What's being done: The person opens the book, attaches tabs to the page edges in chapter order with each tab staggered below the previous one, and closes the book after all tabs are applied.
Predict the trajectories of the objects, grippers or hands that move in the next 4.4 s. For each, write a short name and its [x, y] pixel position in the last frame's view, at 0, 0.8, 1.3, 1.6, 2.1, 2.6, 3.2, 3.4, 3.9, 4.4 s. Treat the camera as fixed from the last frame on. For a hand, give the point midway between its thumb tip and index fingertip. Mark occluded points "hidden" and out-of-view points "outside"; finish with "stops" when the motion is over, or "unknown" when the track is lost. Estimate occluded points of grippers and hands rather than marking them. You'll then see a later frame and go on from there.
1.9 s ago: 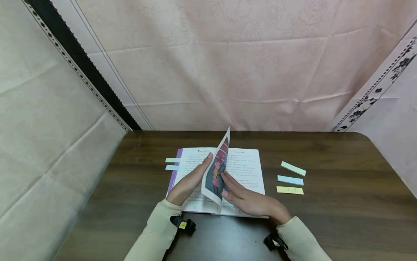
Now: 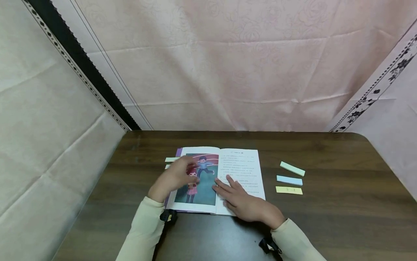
left hand: [198, 173] [218, 183] [224, 185] [226, 186] [226, 186] [226, 185] [231, 173] [218, 156] [194, 164] [180, 175]
right hand: [216, 194] [221, 192] [242, 158] [242, 156] [242, 158] [251, 151] [245, 163] [226, 174] [211, 189] [211, 197]

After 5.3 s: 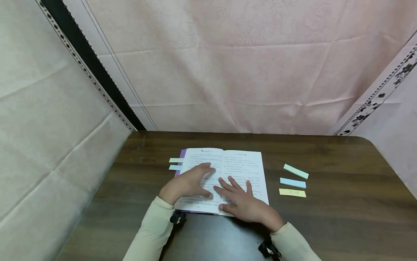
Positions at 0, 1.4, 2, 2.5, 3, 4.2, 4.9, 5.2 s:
right hand: [215, 197] [245, 161] [245, 162] [245, 162] [245, 159] [221, 185] [217, 196] [219, 196]

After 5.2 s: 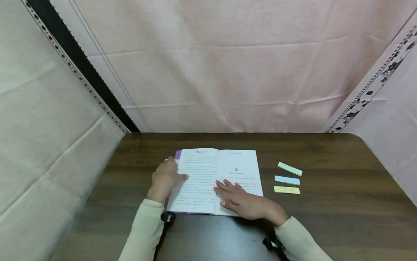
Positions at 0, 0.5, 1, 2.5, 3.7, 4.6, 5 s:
yellow sticky tab pad: [287, 190] [287, 190] hidden [239, 192] stops
left hand: [182, 174] [219, 186] [221, 188] [221, 189] [229, 194] stops
right hand: [215, 196] [227, 194] [257, 185] [239, 193] [243, 196] [242, 194] [240, 195]

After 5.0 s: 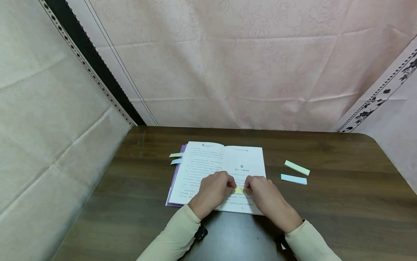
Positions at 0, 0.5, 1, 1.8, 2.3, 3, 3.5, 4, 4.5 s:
single yellow sticky tab: hidden hidden hidden hidden hidden [246, 187] [264, 179] [269, 178] [269, 179]
right hand: [244, 192] [246, 193] [246, 193] [238, 193] [240, 192] [241, 192] [261, 182] [265, 179] [265, 181]

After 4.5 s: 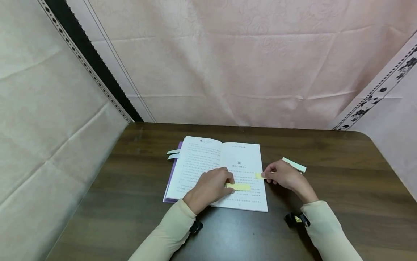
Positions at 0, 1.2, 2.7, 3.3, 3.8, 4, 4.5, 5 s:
yellow sticky tab pad: [238, 186] [238, 187] [294, 183] stops
left hand: [231, 189] [232, 188] [230, 186] [230, 187] [229, 187] [230, 187] [194, 166] [169, 164]
right hand: [262, 178] [256, 177] [289, 179] [256, 155] [254, 149] stops

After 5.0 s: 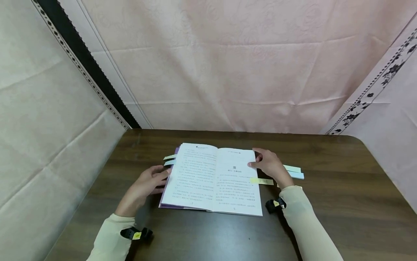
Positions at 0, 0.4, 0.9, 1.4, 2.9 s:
left hand: [165, 169] [169, 164] [214, 171] [228, 193] unknown
right hand: [249, 156] [250, 156] [257, 152] [258, 150] unknown

